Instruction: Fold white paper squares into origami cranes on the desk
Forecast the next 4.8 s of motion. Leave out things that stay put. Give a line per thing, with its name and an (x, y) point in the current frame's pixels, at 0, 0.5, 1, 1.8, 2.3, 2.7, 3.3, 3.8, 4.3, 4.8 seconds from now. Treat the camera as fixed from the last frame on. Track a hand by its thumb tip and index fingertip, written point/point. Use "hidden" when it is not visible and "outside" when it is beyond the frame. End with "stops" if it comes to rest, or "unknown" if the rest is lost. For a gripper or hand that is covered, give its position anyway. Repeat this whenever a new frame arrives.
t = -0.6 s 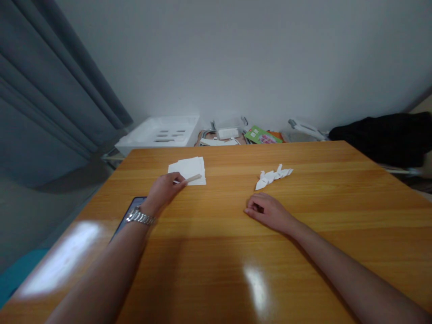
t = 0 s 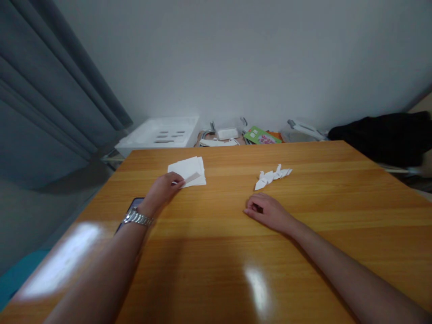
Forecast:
white paper square: (184, 170) (185, 167) (225, 207) (235, 212) stops
left hand: (184, 182)/(184, 184) (180, 175)/(181, 174) (225, 231)/(229, 229) (236, 220)/(241, 216) (233, 214)/(231, 196) (232, 215)/(233, 197) (231, 215)/(230, 196) (222, 212)/(218, 194) (237, 240)/(233, 215) (234, 236)/(232, 218)
right hand: (245, 210)/(251, 213) (245, 210)/(250, 213) (252, 196)/(254, 201) (242, 215)/(236, 198) (239, 212)/(237, 196) (236, 218)/(234, 197) (237, 218)/(238, 195) (237, 218)/(239, 194) (241, 216)/(241, 194) (242, 216)/(239, 195)

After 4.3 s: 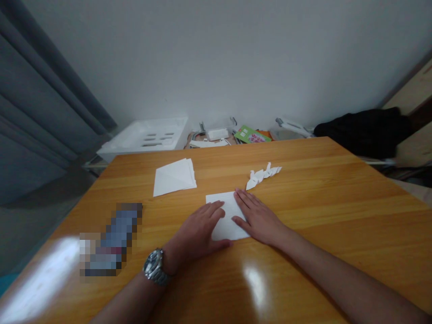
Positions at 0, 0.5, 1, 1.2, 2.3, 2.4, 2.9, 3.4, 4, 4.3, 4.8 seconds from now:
left hand: (230, 243)/(226, 218) (227, 239)/(225, 220) (225, 225)/(223, 219) (225, 224)/(223, 218) (224, 213)/(225, 201) (224, 213)/(225, 201) (224, 213)/(224, 202) (224, 213)/(224, 204) (218, 206)/(219, 200) (220, 207)/(221, 204) (222, 208)/(225, 206)
right hand: (234, 218)/(233, 195) (235, 218)/(231, 197) (238, 230)/(234, 211) (240, 220)/(237, 218) (238, 210)/(236, 207) (238, 210)/(235, 203) (238, 209)/(239, 204) (238, 209)/(239, 207) stops

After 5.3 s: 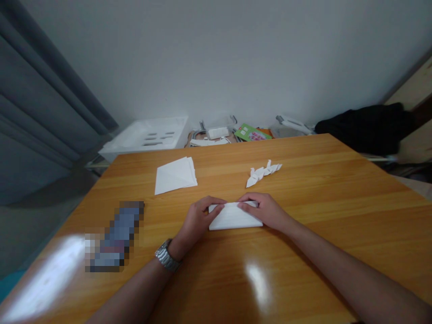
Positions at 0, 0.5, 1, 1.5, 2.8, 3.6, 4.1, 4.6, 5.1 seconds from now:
white paper square: (235, 215) (235, 215) (235, 216) (235, 217) (234, 218) (237, 221) (236, 215) (246, 235) (243, 224)
left hand: (222, 205)/(225, 204) (222, 207)/(224, 204) (223, 207)/(227, 204) (224, 208)/(226, 206) (225, 208)/(228, 207) (226, 208)/(225, 200) (220, 201)/(217, 204) (230, 213)/(228, 216) (226, 205)/(227, 208)
right hand: (239, 205)/(237, 206) (240, 204)/(238, 207) (239, 205)/(238, 207) (239, 205)/(238, 209) (239, 207)/(237, 210) (239, 210)/(239, 215) (240, 205)/(242, 211) (236, 215)/(239, 220) (239, 204)/(241, 212)

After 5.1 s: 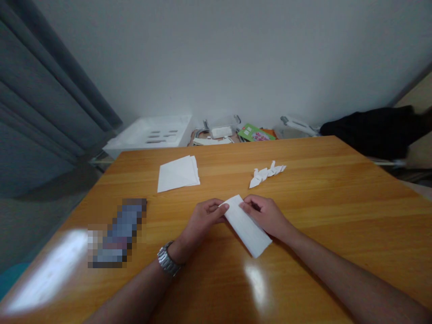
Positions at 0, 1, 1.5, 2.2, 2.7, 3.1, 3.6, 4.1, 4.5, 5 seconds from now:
white paper square: (245, 225) (246, 219) (245, 220) (244, 217) (244, 218) (246, 215) (246, 215) (245, 212) (245, 211) (245, 207)
left hand: (229, 205)/(229, 208) (219, 196)/(222, 190) (229, 204)/(230, 212) (231, 207)/(232, 212) (232, 207)/(229, 212) (236, 212)/(236, 219) (237, 212)/(232, 219) (239, 216)/(235, 220) stops
right hand: (241, 204)/(243, 212) (244, 199)/(245, 206) (244, 199)/(245, 207) (245, 197)/(246, 205) (246, 197)/(247, 205) (247, 195)/(249, 204) (248, 195)/(249, 203) (250, 193)/(250, 200) stops

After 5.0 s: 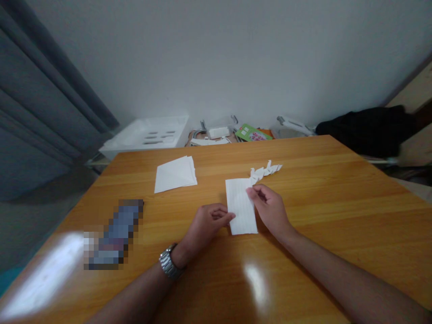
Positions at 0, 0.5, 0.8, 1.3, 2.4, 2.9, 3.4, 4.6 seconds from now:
white paper square: (242, 206) (242, 201) (241, 200) (239, 196) (230, 194) stops
left hand: (236, 215)/(231, 220) (235, 215)/(230, 221) (232, 211)/(229, 216) (225, 203)/(224, 210) (227, 215)/(222, 198) (229, 219)/(229, 201) (218, 216)/(220, 205) (229, 219)/(228, 203)
right hand: (248, 190)/(248, 197) (253, 186)/(253, 196) (253, 185)/(252, 194) (251, 185)/(251, 193) (239, 206)/(236, 200) (236, 217)/(229, 202) (239, 211)/(230, 202) (249, 208)/(240, 199)

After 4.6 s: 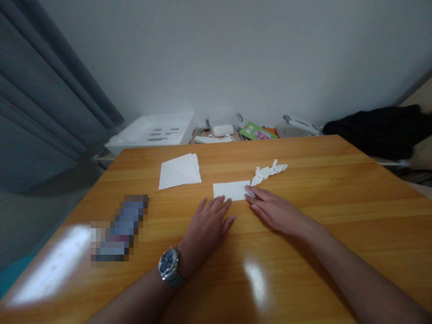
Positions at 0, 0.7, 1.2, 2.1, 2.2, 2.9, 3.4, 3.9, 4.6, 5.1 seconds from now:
white paper square: (232, 191) (232, 191) (230, 190) (231, 200) (231, 202) (228, 201) (227, 202) (228, 202) (230, 202) (232, 201)
left hand: (232, 217)/(232, 201) (232, 218)/(233, 201) (231, 214)/(232, 197) (220, 212)/(227, 196) (217, 212)/(227, 196) (229, 218)/(230, 202) (227, 214)/(229, 204) (225, 213)/(228, 203) (227, 215)/(230, 204) (219, 200)/(219, 182)
right hand: (253, 207)/(243, 198) (256, 221)/(250, 196) (248, 221)/(242, 204) (245, 213)/(235, 206) (246, 212)/(238, 202) (246, 212)/(237, 202) (247, 210)/(239, 202) (249, 210)/(240, 204) (250, 204)/(243, 205) (252, 195)/(247, 196)

